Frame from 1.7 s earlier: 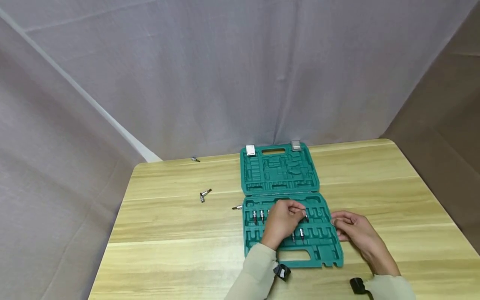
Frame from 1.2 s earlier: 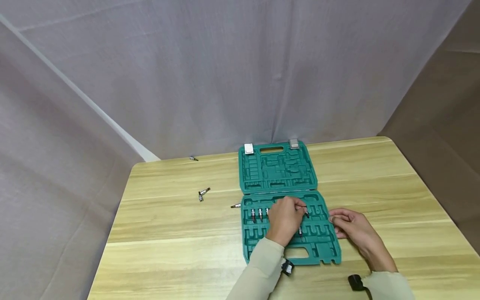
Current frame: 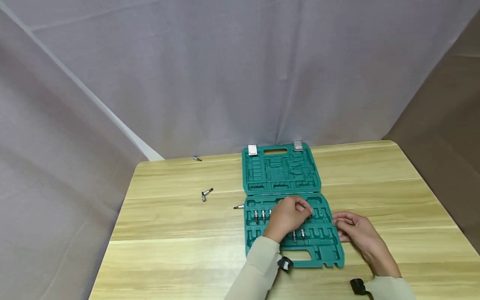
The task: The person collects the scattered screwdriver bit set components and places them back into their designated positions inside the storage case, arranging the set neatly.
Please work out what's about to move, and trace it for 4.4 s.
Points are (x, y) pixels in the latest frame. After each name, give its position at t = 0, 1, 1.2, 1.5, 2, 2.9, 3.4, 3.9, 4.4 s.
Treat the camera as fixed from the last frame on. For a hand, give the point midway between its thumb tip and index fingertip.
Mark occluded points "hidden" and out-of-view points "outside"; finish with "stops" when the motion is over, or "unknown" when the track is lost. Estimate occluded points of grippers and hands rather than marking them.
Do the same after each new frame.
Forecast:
silver bit socket with dark tip: (239, 207) (239, 207) (239, 207) (239, 207) (240, 207) (241, 205) (242, 203) (250, 207) (258, 209)
left hand: (318, 209) (275, 200) (261, 196) (249, 198) (250, 205) (250, 204) (251, 202) (259, 202) (268, 202)

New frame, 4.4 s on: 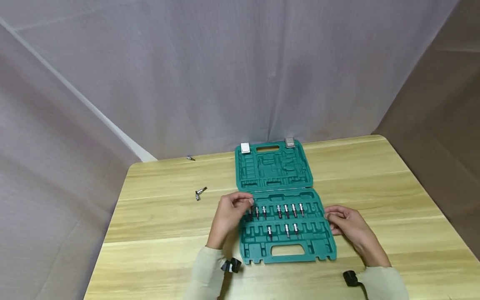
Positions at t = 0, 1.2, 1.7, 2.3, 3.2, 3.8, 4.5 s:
silver bit socket with dark tip: (251, 206) (273, 210) (286, 213) (297, 220) (307, 227) stops
left hand: (261, 198) (282, 206) (293, 207) (304, 213) (316, 221) (315, 221) (314, 225)

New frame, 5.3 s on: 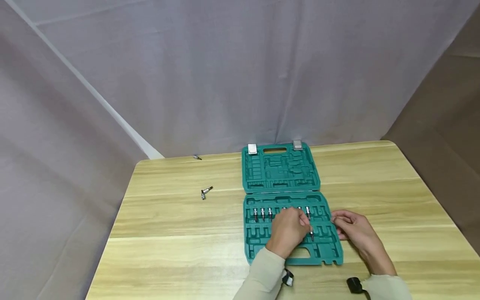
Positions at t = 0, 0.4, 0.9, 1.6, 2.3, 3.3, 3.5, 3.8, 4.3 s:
silver bit socket with dark tip: (203, 195) (203, 195) (203, 195) (203, 195) (203, 195) (203, 195) (203, 195) (203, 195) (219, 193)
left hand: (316, 226) (309, 217) (269, 202) (253, 213) (253, 214) (252, 211) (244, 201) (230, 194) (227, 196)

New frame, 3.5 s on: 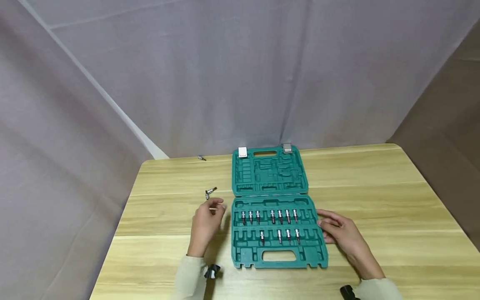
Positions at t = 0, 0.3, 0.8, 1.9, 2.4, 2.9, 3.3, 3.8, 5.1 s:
silver bit socket with dark tip: (207, 196) (207, 196) (208, 196) (218, 195) (230, 211) (244, 226) (251, 233) (254, 237) (253, 237)
silver bit socket with dark tip: (211, 190) (211, 190) (211, 190) (221, 197) (229, 200) stops
left hand: (232, 203) (219, 197) (216, 198) (223, 195) (238, 208) (252, 220) (260, 230) (261, 231) (238, 206)

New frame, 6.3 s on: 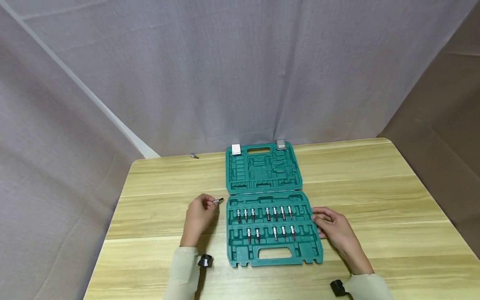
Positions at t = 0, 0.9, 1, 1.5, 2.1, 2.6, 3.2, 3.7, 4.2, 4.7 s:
silver bit socket with dark tip: (218, 201) (230, 214) (233, 220) (241, 233) (241, 236) (240, 236) hidden hidden hidden (240, 236)
left hand: (224, 202) (238, 210) (242, 215) (248, 228) (248, 231) (246, 230) (260, 221) (272, 221) (273, 221) (263, 209)

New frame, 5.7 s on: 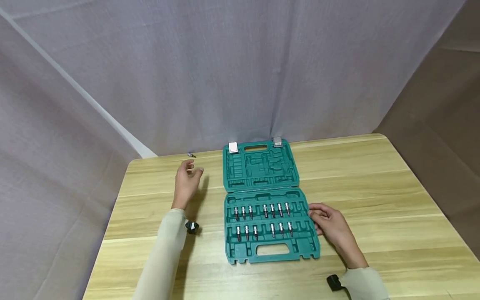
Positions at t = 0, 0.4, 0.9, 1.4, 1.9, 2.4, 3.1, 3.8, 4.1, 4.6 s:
silver bit socket with dark tip: (191, 155) (191, 155) (191, 155) (192, 155) (191, 155) (192, 153) (201, 168) (217, 185) (226, 190) (242, 195)
left hand: (207, 164) (201, 159) (200, 158) (200, 155) (198, 157) (198, 153) (208, 166) (223, 182) (230, 188) (247, 191)

